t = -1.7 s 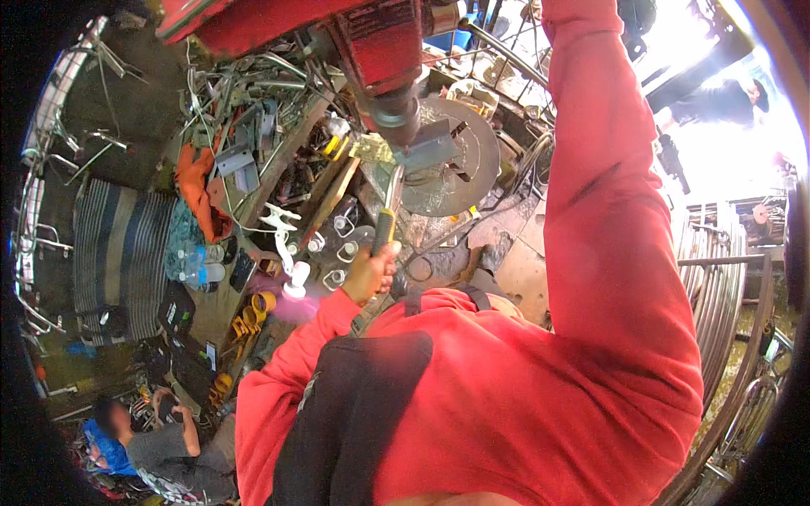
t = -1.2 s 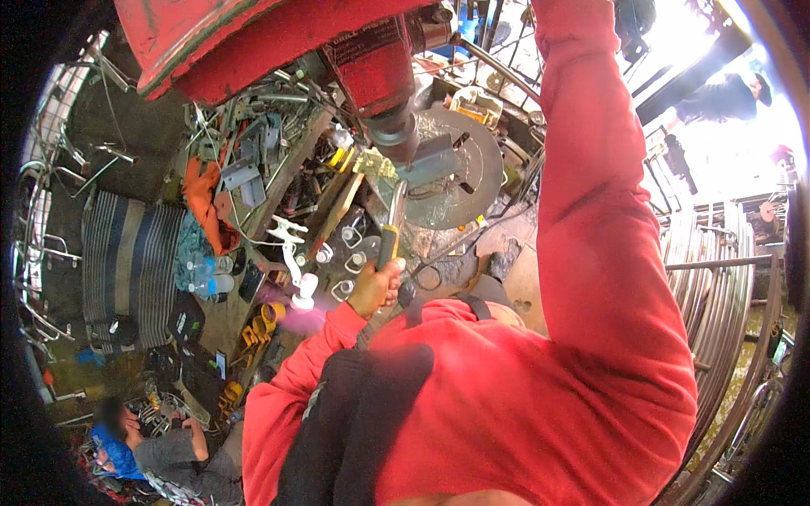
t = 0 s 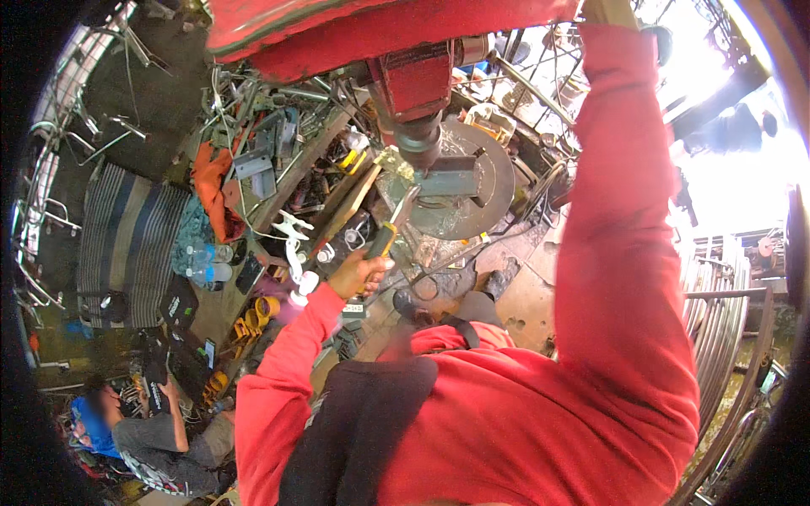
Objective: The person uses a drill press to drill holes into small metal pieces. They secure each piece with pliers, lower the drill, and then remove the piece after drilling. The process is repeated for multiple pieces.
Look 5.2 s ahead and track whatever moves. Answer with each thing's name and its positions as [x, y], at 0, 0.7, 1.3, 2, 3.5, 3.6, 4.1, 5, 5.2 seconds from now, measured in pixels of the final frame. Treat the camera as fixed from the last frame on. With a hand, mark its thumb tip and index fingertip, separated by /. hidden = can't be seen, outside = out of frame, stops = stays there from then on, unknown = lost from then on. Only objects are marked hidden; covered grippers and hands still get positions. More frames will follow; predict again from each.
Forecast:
drill press feed handle: [534, 91] [583, 100] [583, 100] [583, 100] [583, 100] [583, 100] [568, 82] [563, 75] [543, 81]

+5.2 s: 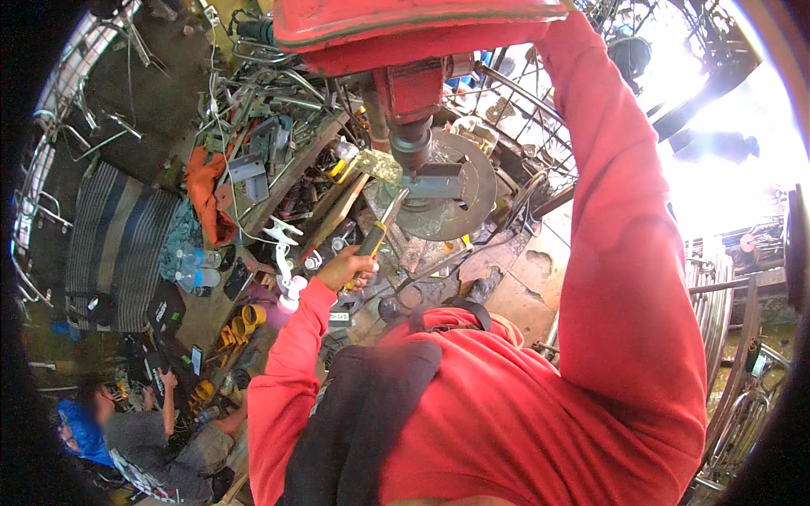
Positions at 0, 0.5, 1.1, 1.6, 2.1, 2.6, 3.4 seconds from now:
yellow-handled pliers: [380, 229] [377, 232] [392, 239] [394, 243] [394, 243] [405, 241] [404, 240]
drill press feed handle: [521, 91] [508, 101] [507, 100] [545, 14] [503, 41] [505, 100] [506, 101]
left hand: [375, 266]/[373, 264] [370, 268]/[370, 265] [403, 271]/[395, 277] [402, 264]/[397, 277] [405, 267]/[399, 278] [421, 268]/[415, 278] [419, 270]/[413, 275]

